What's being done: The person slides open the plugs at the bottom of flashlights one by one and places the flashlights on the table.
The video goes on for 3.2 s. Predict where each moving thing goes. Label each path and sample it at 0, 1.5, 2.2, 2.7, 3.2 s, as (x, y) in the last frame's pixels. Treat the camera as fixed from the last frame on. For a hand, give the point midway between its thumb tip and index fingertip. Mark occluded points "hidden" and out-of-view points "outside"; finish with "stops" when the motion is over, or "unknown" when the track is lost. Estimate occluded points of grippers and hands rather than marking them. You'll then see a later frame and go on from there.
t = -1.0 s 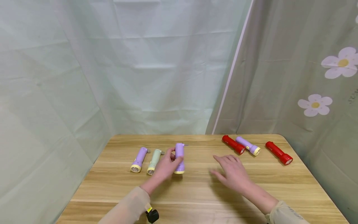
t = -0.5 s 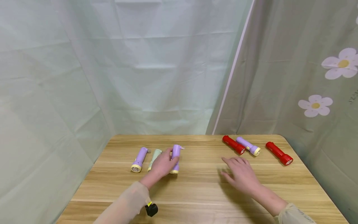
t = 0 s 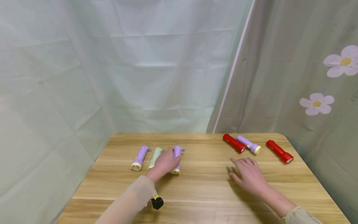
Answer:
left hand: (169, 154) (169, 157) (187, 151) (203, 160) (216, 174)
right hand: (225, 166) (232, 167) (252, 158) (264, 153) (271, 151)

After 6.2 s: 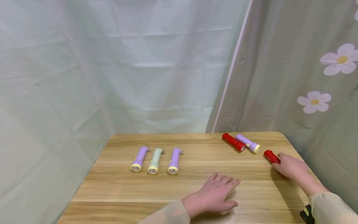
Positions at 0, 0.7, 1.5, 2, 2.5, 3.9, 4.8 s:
red flashlight: (276, 161) (273, 161) (273, 161) (264, 157) (249, 158) (219, 158) (211, 159)
left hand: (234, 193) (232, 192) (225, 188) (217, 180) (209, 172) (201, 151) (202, 151)
right hand: (272, 164) (270, 167) (269, 165) (259, 160) (242, 159) (212, 160) (206, 162)

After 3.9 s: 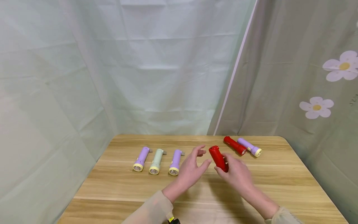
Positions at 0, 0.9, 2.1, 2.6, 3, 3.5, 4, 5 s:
red flashlight: (220, 161) (212, 161) (211, 160) (211, 160) stops
right hand: (212, 162) (207, 163) (206, 163) (205, 165) stops

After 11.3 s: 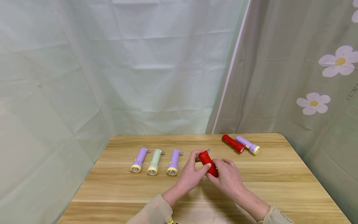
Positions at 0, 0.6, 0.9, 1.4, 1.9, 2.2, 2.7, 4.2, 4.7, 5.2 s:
red flashlight: (209, 164) (209, 164) (210, 163) (210, 162) (210, 162) (210, 162) (210, 161) (202, 161) (197, 161) (197, 160)
left hand: (202, 158) (202, 157) (203, 157) (204, 157) (203, 156) (203, 156) (197, 152) (179, 190) (179, 192) (181, 192)
right hand: (203, 170) (203, 169) (203, 169) (203, 169) (204, 168) (203, 169) (203, 166) (193, 164) (189, 161) (189, 161)

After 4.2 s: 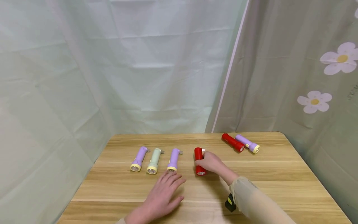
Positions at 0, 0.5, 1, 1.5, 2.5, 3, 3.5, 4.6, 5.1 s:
red flashlight: (233, 142) (233, 142) (233, 142) (233, 142) (233, 142) (233, 142) (232, 142) (232, 145) (236, 154)
left hand: (178, 189) (178, 192) (180, 192) (184, 187) (196, 165) (210, 166) (223, 170) (226, 175) (226, 185)
right hand: (192, 163) (188, 161) (188, 160) (192, 157) (229, 148) (237, 145) (230, 144) (231, 148) (236, 160)

